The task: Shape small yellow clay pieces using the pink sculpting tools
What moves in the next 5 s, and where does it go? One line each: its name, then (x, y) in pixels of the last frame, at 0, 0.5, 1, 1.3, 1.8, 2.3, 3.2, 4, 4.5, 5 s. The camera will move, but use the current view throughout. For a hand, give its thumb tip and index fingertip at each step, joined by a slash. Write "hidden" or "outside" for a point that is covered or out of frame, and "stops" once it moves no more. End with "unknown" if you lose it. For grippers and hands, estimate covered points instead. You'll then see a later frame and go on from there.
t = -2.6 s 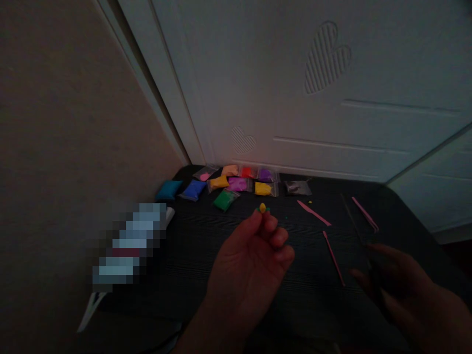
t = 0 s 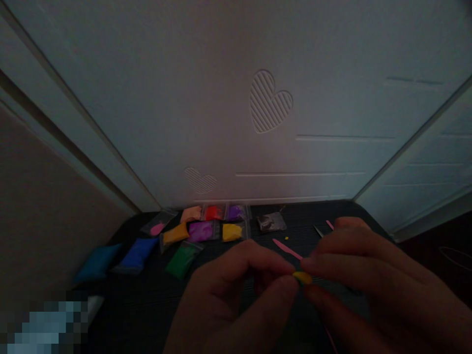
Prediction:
small yellow and green clay piece: (302, 278) (302, 279) (304, 279) (304, 280) (302, 276) (311, 271) (307, 279) (317, 237) (302, 237) (298, 240)
left hand: (298, 285)/(292, 277) (292, 282)/(293, 278) (296, 280)/(297, 278) (293, 276)/(297, 278) (290, 274)/(295, 279) (287, 275)/(295, 268) (287, 282)/(304, 283) (256, 254)/(253, 241) unknown
right hand: (318, 284)/(303, 271) (313, 288)/(303, 275) (310, 283)/(299, 274) (310, 284)/(300, 278) (311, 286)/(307, 280) (318, 286)/(315, 276) (319, 291)/(313, 276) (328, 248)/(323, 238) (307, 239)/(305, 239) (305, 242)/(301, 239)

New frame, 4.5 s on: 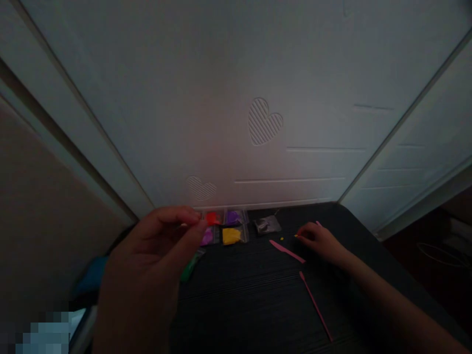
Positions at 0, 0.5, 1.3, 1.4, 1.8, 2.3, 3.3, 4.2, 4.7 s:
right hand: (300, 237)/(299, 237) (299, 241)/(295, 239) (311, 291)/(301, 287) (312, 288)/(301, 281) (311, 284)/(302, 277) (289, 271)/(282, 266) (266, 267)/(263, 269) (264, 270)/(260, 269) (264, 273)/(259, 270)

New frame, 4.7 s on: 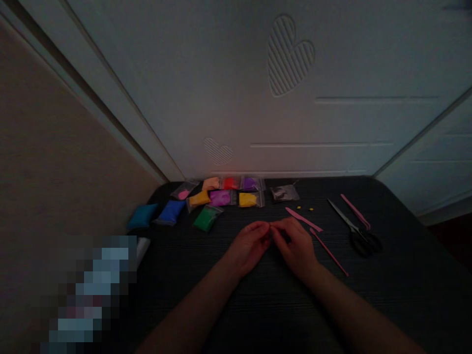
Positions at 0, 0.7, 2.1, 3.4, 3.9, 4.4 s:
left hand: (268, 227)/(267, 227) (262, 222)/(265, 221) (257, 222)/(256, 223) (261, 227)/(259, 217) (260, 227)/(262, 226) (255, 226)/(262, 218)

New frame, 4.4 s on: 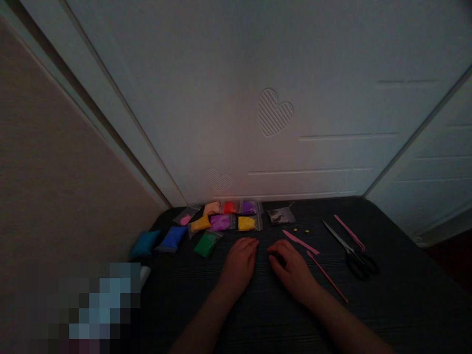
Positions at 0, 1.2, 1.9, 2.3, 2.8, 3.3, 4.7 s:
bag of green clay: (206, 245) (259, 249) (256, 248) (256, 223) (243, 233) (243, 238) (242, 241)
left hand: (255, 251)/(262, 242) (257, 259)/(259, 238) (258, 259)/(247, 232) (240, 240)/(242, 236) (242, 243)/(244, 241) (242, 241)/(244, 238) (240, 239)/(243, 240)
right hand: (274, 258)/(267, 252) (275, 252)/(268, 248) (274, 253)/(273, 256) (269, 235)/(267, 235) (253, 250)/(247, 249) (251, 250)/(247, 249) (249, 252)/(247, 250)

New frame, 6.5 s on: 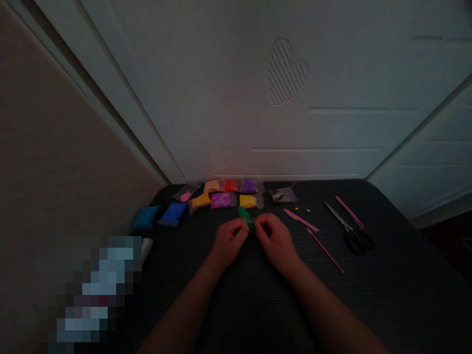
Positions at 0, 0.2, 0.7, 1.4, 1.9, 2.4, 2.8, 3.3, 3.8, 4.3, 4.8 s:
bag of green clay: (246, 217) (251, 213) (251, 219) (244, 219) (252, 223) (254, 225) (248, 222) (248, 226) (249, 224) (251, 231) (246, 235)
left hand: (248, 229)/(247, 239) (246, 228)/(245, 237) (251, 229)/(252, 207) (248, 223)/(245, 211) (252, 229)/(254, 214) (254, 231)/(255, 216) (250, 228)/(251, 214) (251, 231)/(251, 215) (255, 228)/(249, 212) (250, 222)/(253, 222) (247, 220)/(248, 222)
right hand: (261, 225)/(256, 225) (264, 221)/(260, 219) (263, 221)/(259, 223) (262, 225)/(259, 225) (265, 219)/(264, 215) (261, 223)/(260, 222) (264, 224)/(252, 220) (256, 228)/(250, 229) (262, 222)/(259, 222) (261, 223)/(261, 217) (258, 225)/(260, 221)

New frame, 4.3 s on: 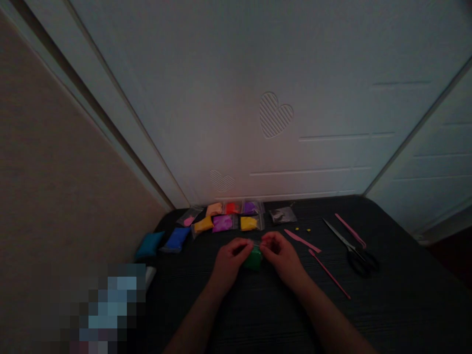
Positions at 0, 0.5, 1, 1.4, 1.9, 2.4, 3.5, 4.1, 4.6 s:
bag of green clay: (253, 257) (248, 260) (249, 248) (230, 242) (221, 239) stops
bag of yellow clay: (249, 223) (249, 223) (249, 223) (249, 223) (256, 220) (257, 240) (262, 226) (260, 228) (259, 229)
left hand: (252, 247)/(255, 246) (249, 244)/(250, 246) (247, 259)/(250, 239) (225, 244)/(235, 232) (252, 227)/(261, 214) (259, 237)/(263, 233) (258, 238)/(259, 228) (266, 244)/(266, 239) (263, 243)/(263, 241)
right hand: (263, 247)/(262, 241) (260, 249)/(262, 245) (264, 242)/(264, 245) (265, 240)/(264, 244) (275, 232)/(273, 234) (277, 230)/(274, 226) (272, 239)/(271, 242) (268, 245)/(266, 247) (267, 246)/(265, 248)

